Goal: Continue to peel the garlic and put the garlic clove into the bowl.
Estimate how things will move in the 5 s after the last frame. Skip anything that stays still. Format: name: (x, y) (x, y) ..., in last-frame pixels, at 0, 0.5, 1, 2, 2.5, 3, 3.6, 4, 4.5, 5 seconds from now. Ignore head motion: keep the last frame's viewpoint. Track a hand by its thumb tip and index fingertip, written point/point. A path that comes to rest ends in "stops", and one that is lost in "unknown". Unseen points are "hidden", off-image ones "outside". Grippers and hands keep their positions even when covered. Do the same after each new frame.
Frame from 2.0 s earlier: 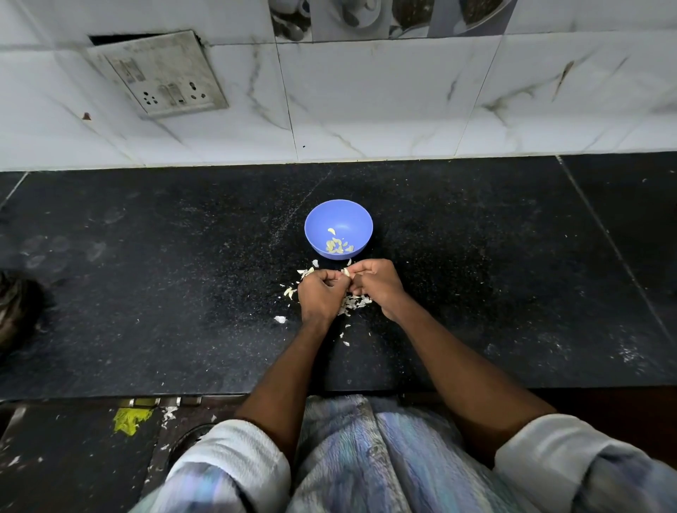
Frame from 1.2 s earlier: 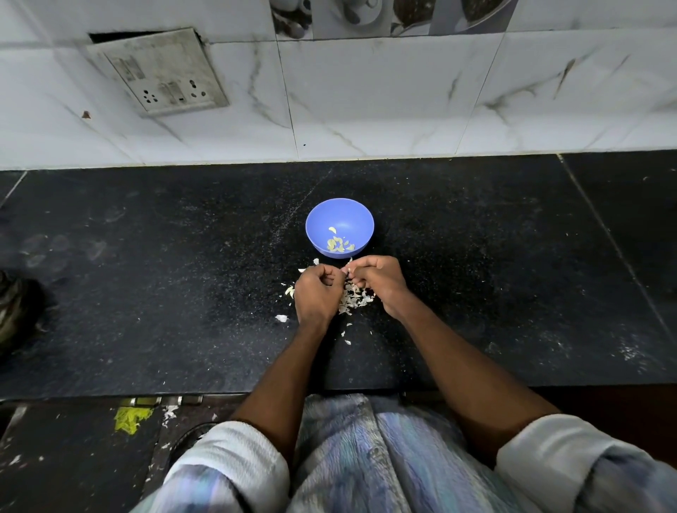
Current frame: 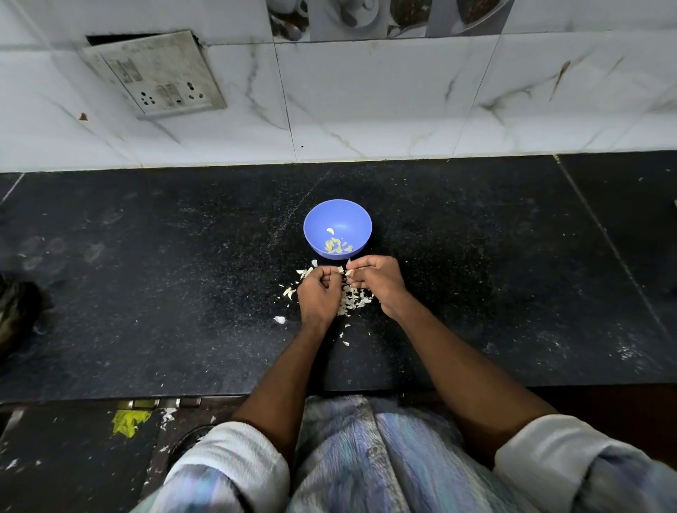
small garlic clove: (346, 272) (344, 273) (343, 272) (349, 273) (344, 272) (338, 271) (334, 245) hidden hidden hidden
left hand: (334, 275)/(339, 275) (337, 277)/(339, 271) (334, 277)/(337, 268) (334, 282)/(335, 282) (338, 281)/(340, 258) (329, 278)/(332, 265) (303, 265)/(305, 261) (274, 296)/(288, 276) (277, 285)/(290, 271) (302, 271)/(308, 265)
right hand: (355, 279)/(350, 271) (349, 276)/(350, 269) (348, 275)/(348, 262) (355, 269)/(356, 268) (345, 273)/(346, 278) (339, 273)/(339, 268) (339, 249)/(338, 252) (320, 281)/(308, 269) (332, 294)/(319, 287) (330, 291)/(318, 289)

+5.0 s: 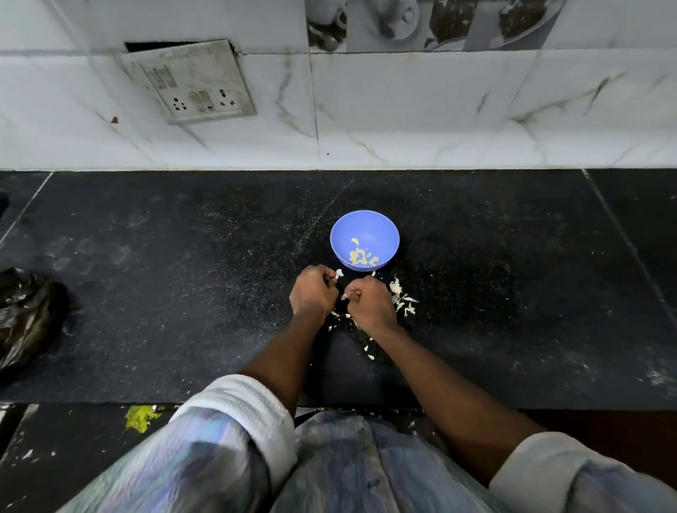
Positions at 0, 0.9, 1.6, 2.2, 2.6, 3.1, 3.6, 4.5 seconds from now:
small garlic clove: (345, 296) (354, 280) (366, 277) (363, 281) (371, 265) (369, 272) (370, 271) (374, 263)
left hand: (328, 282)/(335, 276) (351, 287)/(353, 283) (361, 281)/(364, 280) (362, 282)/(363, 289) (372, 263)/(365, 273) (368, 275)/(368, 281) (359, 274)/(365, 285) (374, 271)/(372, 262)
right hand: (357, 303)/(345, 301) (359, 284)/(356, 284) (368, 282)/(365, 276) (374, 292)/(363, 281) (376, 278)/(369, 268) (377, 284)/(369, 276) (369, 279)/(367, 274) (380, 268)/(377, 265)

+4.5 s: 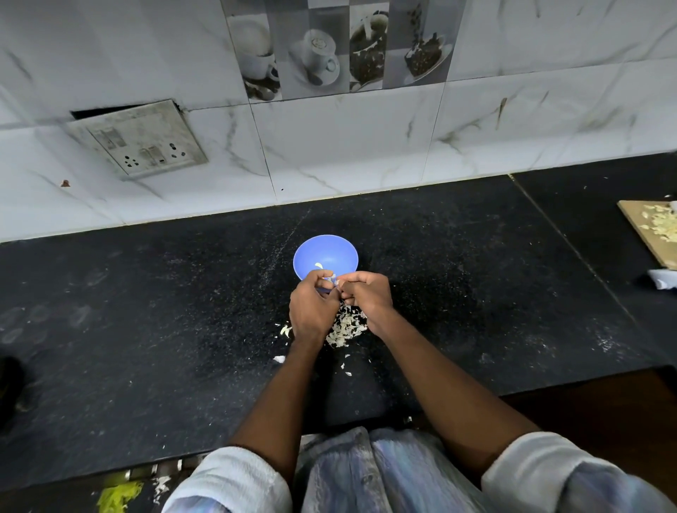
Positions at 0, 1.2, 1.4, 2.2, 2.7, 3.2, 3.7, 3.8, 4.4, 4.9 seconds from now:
left hand: (336, 289)/(334, 281) (336, 285)/(335, 295) (333, 283)/(335, 292) (334, 283)/(335, 288) (337, 283)/(337, 288) (333, 283)/(333, 299) (331, 286)/(334, 290) stops

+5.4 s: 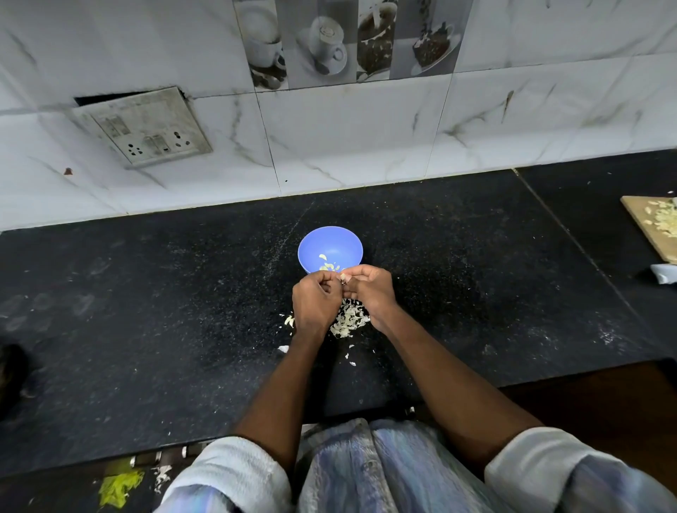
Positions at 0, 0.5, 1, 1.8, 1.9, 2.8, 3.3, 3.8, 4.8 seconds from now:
left hand: (335, 281)/(339, 284) (335, 281)/(334, 283) (333, 280)/(333, 284) (337, 282)/(339, 288) (337, 281)/(338, 290) (341, 282)/(344, 287) (343, 281)/(346, 285) (342, 283)/(346, 288) (348, 276)/(340, 274)

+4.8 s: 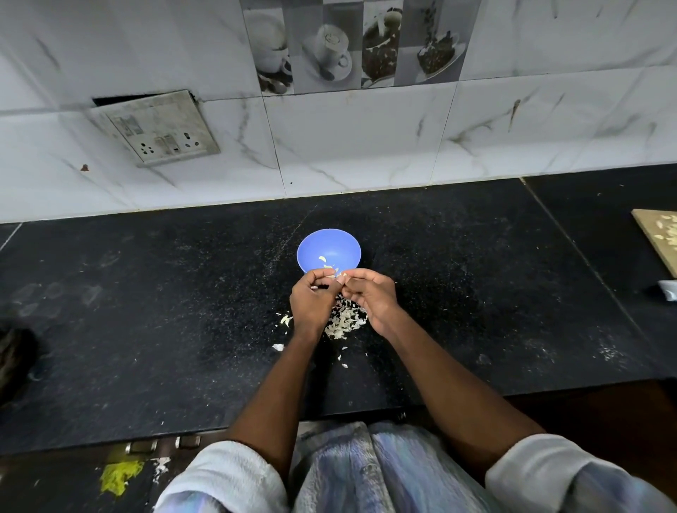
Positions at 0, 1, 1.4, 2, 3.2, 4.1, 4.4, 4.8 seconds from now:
small garlic clove: (342, 279) (341, 285) (334, 283) (336, 284) (338, 285) (340, 291) (347, 299) (337, 289)
left hand: (343, 278)/(336, 276) (325, 288)/(335, 286) (328, 281)/(340, 291) (326, 278)/(340, 288) (334, 289)/(335, 288) (335, 305)/(339, 298) (332, 301)/(335, 302) (334, 303)/(339, 291)
right hand: (344, 285)/(343, 278) (340, 289)/(336, 286) (335, 289)/(338, 285) (340, 284)/(336, 283) (338, 290)/(340, 286) (347, 297)/(342, 294) (351, 309)/(340, 303) (343, 290)/(340, 290)

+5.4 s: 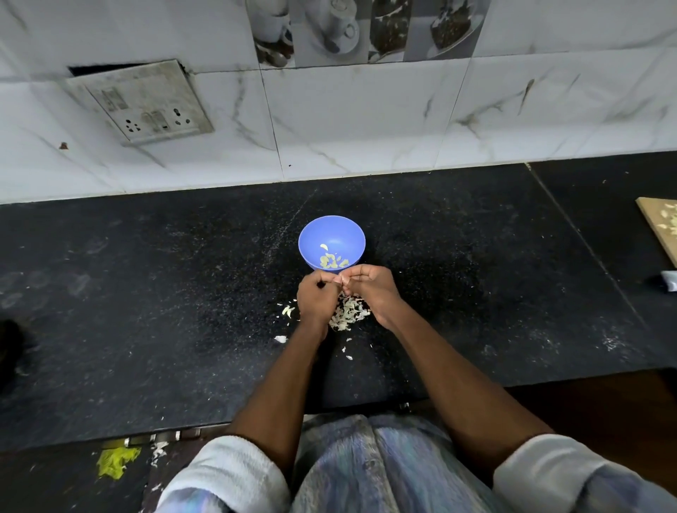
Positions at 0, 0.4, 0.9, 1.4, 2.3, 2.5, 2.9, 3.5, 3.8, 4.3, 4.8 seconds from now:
left hand: (337, 285)/(341, 284) (337, 283)/(342, 284) (339, 279)/(344, 280) (339, 282)/(340, 284) (347, 299)/(347, 272) (340, 292)/(342, 274) (335, 285)/(332, 280) (318, 284)/(326, 277) (311, 286)/(320, 283) (318, 299)/(325, 288) (328, 302)/(337, 289)
right hand: (344, 284)/(341, 281) (347, 285)/(341, 283) (347, 281)/(343, 275) (355, 282)/(348, 278) (353, 297)/(349, 278) (349, 292)/(350, 281) (340, 288)/(342, 281) (352, 280)/(343, 277) (353, 300)/(346, 300) (357, 298)/(347, 297) (352, 294)/(347, 288)

